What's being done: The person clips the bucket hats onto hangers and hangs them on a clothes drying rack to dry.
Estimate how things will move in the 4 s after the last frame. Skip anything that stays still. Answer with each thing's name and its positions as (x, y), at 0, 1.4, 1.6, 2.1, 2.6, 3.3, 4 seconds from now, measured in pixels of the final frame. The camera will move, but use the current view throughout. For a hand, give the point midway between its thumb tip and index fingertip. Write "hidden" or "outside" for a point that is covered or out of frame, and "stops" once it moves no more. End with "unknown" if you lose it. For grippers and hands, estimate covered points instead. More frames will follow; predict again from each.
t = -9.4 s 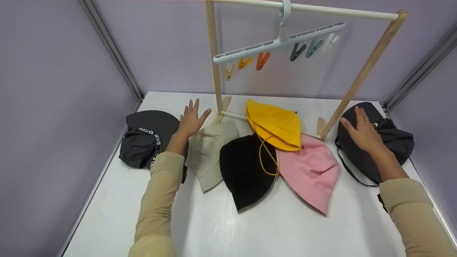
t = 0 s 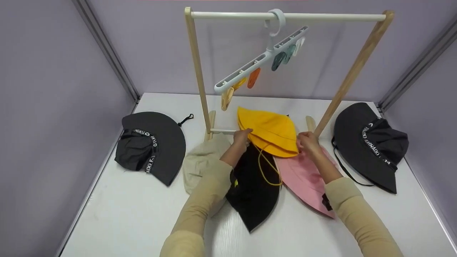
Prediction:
yellow bucket hat: (268, 131) (270, 131) (271, 132) (269, 136) (275, 136) (281, 135) hidden
left hand: (248, 130) (259, 140) (257, 136) (258, 136) (262, 137) (259, 121) unknown
right hand: (299, 135) (285, 143) (285, 143) (280, 147) (288, 140) (295, 135) unknown

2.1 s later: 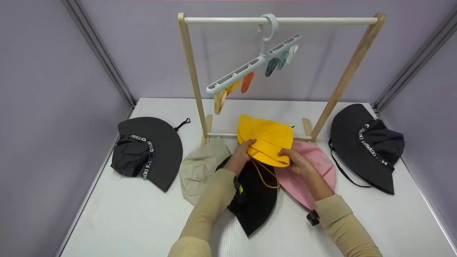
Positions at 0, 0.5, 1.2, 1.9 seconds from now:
yellow bucket hat: (266, 139) (272, 139) (277, 138) hidden
left hand: (255, 139) (259, 141) (256, 124) unknown
right hand: (277, 150) (285, 143) (292, 138) unknown

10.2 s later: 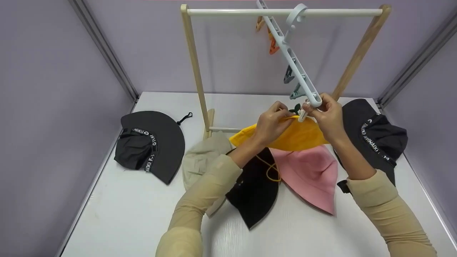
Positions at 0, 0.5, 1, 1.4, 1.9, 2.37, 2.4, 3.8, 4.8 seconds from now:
yellow bucket hat: (289, 134) (290, 136) (293, 137) (293, 138) (296, 136) (298, 136) (298, 136) (296, 144) (296, 144)
left hand: (293, 118) (294, 116) (297, 117) (296, 118) (294, 117) (293, 113) (293, 113) (292, 131) (296, 138)

